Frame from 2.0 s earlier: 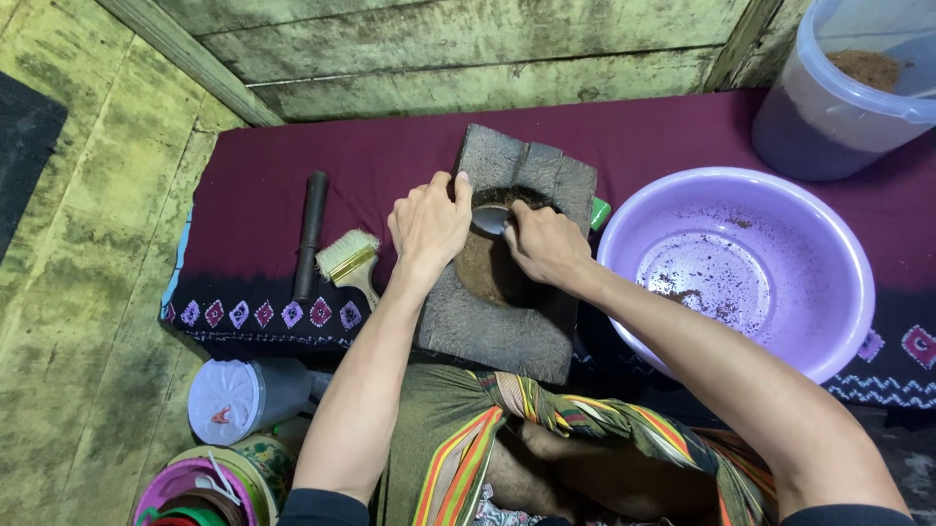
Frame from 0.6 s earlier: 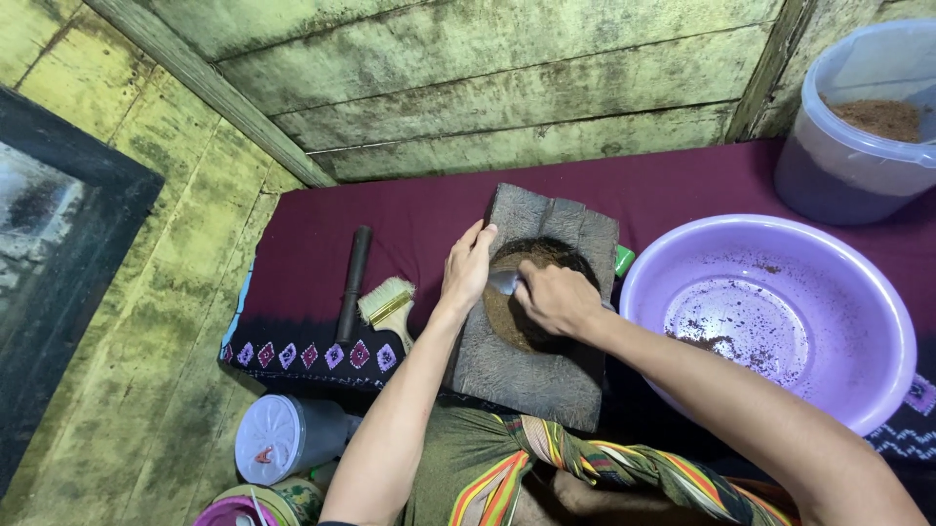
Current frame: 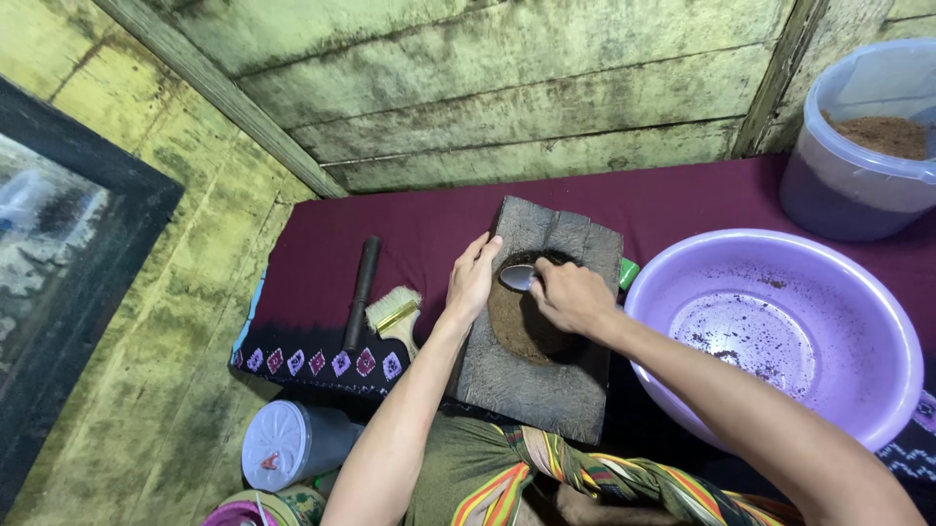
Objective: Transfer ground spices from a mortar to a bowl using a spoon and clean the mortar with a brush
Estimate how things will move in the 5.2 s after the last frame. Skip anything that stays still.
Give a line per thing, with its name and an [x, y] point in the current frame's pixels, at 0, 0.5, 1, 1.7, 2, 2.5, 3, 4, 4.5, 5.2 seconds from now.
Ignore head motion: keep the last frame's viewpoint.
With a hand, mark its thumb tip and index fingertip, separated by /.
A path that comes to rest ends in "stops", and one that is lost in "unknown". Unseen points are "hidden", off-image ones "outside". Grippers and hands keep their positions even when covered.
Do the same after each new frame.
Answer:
metal spoon: [526, 278] [526, 334] [519, 288] [525, 282] [518, 308] [530, 281] [533, 317] [527, 306] [521, 331] [519, 313]
right hand: [533, 287]/[543, 282] [542, 329]/[536, 315] [525, 294]/[535, 291] [533, 288]/[542, 285] [529, 310]/[537, 304] [541, 291]/[549, 282] [548, 324]/[545, 307] [540, 308]/[544, 296] [531, 330]/[538, 323] [528, 320]/[541, 314]

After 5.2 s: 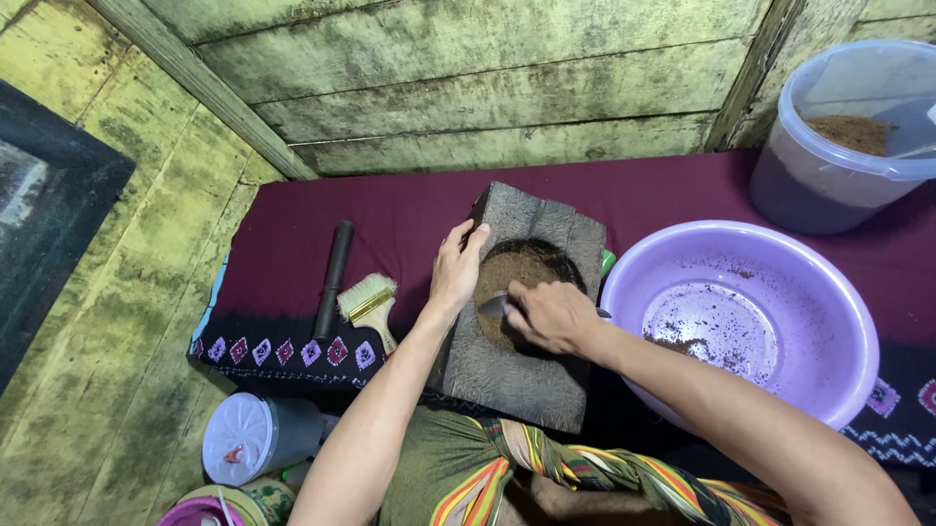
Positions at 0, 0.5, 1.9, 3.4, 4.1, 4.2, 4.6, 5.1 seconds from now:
metal spoon: [502, 304] [503, 276] [509, 301] [515, 319] [500, 315] [510, 326] [506, 276] [514, 321]
right hand: [511, 311]/[524, 305] [509, 282]/[520, 283] [520, 306]/[529, 295] [528, 318]/[547, 316] [506, 314]/[525, 309] [520, 327]/[540, 318] [510, 281]/[526, 280] [532, 322]/[540, 312]

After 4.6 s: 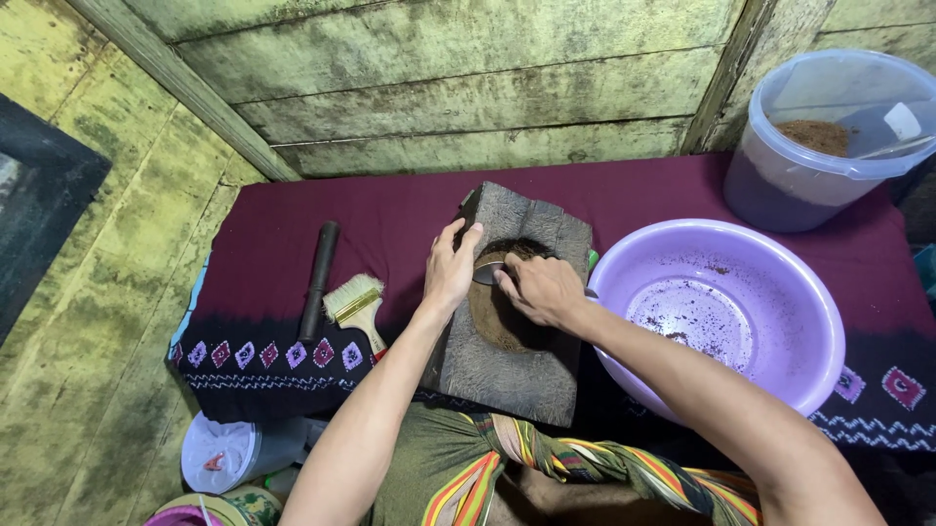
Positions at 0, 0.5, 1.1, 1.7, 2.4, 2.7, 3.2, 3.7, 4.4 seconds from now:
metal spoon: [494, 273] [502, 318] [489, 270] [485, 285] [493, 269] [491, 300] [500, 274] [495, 315] [504, 326]
right hand: [499, 278]/[514, 277] [520, 318]/[528, 309] [495, 273]/[509, 273] [495, 288]/[508, 280] [502, 275]/[515, 273] [499, 303]/[515, 298] [506, 280]/[519, 279] [510, 317]/[520, 300] [511, 327]/[516, 309]

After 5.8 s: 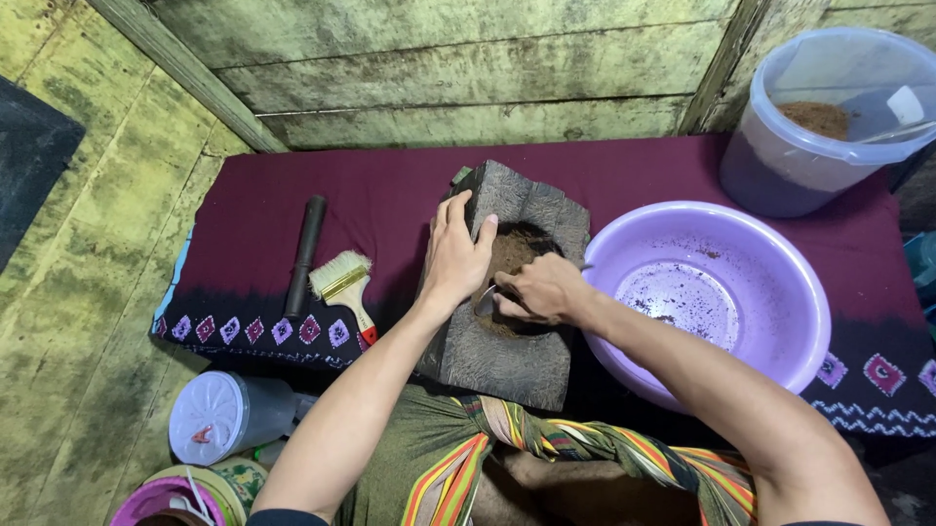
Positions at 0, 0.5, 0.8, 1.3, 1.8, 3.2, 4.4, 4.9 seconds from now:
metal spoon: [491, 295] [500, 245] [496, 306] [488, 263] [488, 279] [485, 288] [500, 299] [504, 233]
right hand: [501, 302]/[508, 285] [503, 257]/[515, 257] [507, 304]/[513, 292] [495, 266]/[508, 269] [504, 280]/[510, 264] [496, 293]/[506, 280] [518, 293]/[518, 271] [514, 241]/[529, 237]

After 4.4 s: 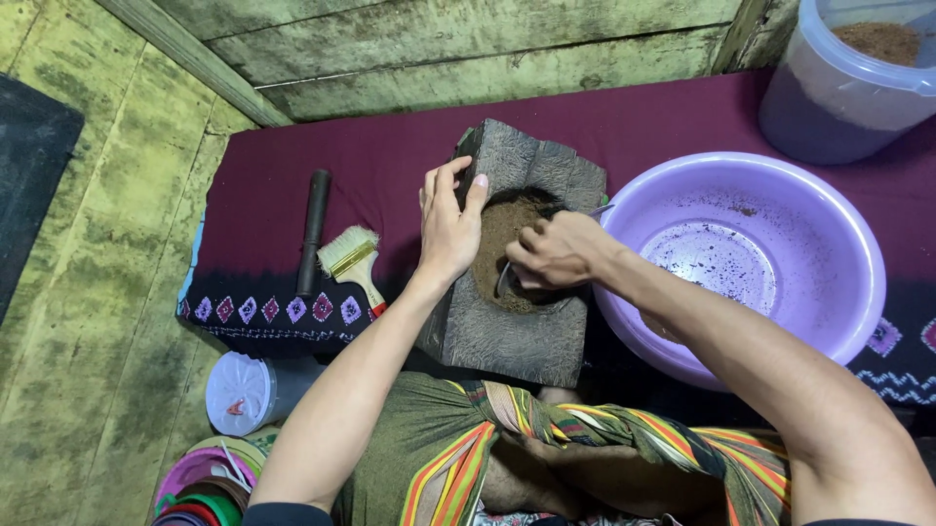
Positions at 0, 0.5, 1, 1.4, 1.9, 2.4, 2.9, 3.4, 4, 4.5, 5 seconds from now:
metal spoon: [506, 275] [507, 204] [504, 272] [502, 214] [496, 268] [502, 211] [491, 268] [500, 223] [491, 257] [486, 264] [506, 246]
left hand: [483, 181]/[472, 162] [485, 184]/[473, 165] [483, 184]/[471, 164] [487, 184]/[474, 163] [486, 184]/[473, 163] [485, 183]/[473, 162] [480, 182]/[470, 164] [463, 175]/[460, 161] [455, 176]/[452, 164] [465, 193]/[454, 169] [447, 241]/[445, 213]
right hand: [524, 269]/[524, 244] [517, 213]/[534, 207] [523, 266]/[516, 242] [506, 226]/[524, 219] [511, 273]/[511, 252] [510, 222]/[529, 214] [506, 272]/[515, 253] [504, 233]/[518, 235] [509, 260]/[514, 241] [502, 266]/[503, 252] [514, 253]/[535, 242]

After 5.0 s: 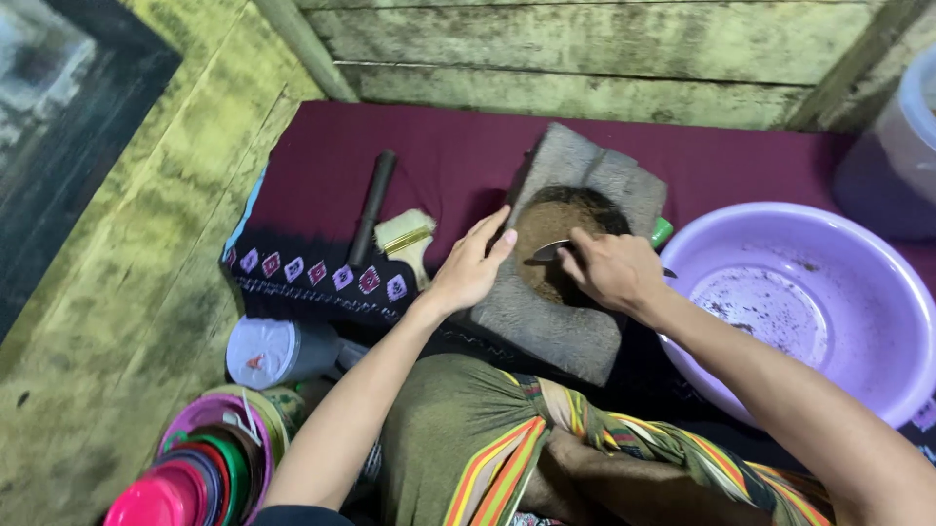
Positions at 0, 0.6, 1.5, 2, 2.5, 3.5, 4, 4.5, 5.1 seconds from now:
metal spoon: [557, 251] [566, 249] [588, 215] [590, 224] [580, 219] [576, 231] [577, 226] [564, 201] [568, 211]
paintbrush with red-tipped handle: [409, 243] [407, 248] [402, 250] [610, 279] [602, 276] [531, 186] [493, 176] [510, 184] [507, 180]
left hand: [509, 235]/[507, 209] [430, 282]/[438, 269] [411, 260]/[429, 230] [586, 303]/[613, 268] [599, 291]/[624, 254] [532, 194]/[517, 189] [501, 185]/[486, 176] [514, 201]/[503, 186] [510, 202]/[509, 194]
right hand: [565, 259]/[586, 253] [564, 257]/[589, 253] [587, 227]/[613, 235] [597, 239]/[612, 235] [595, 243]/[611, 236] [590, 245]/[599, 241] [597, 237]/[599, 230] [577, 215]/[584, 212] [586, 219]/[589, 211]

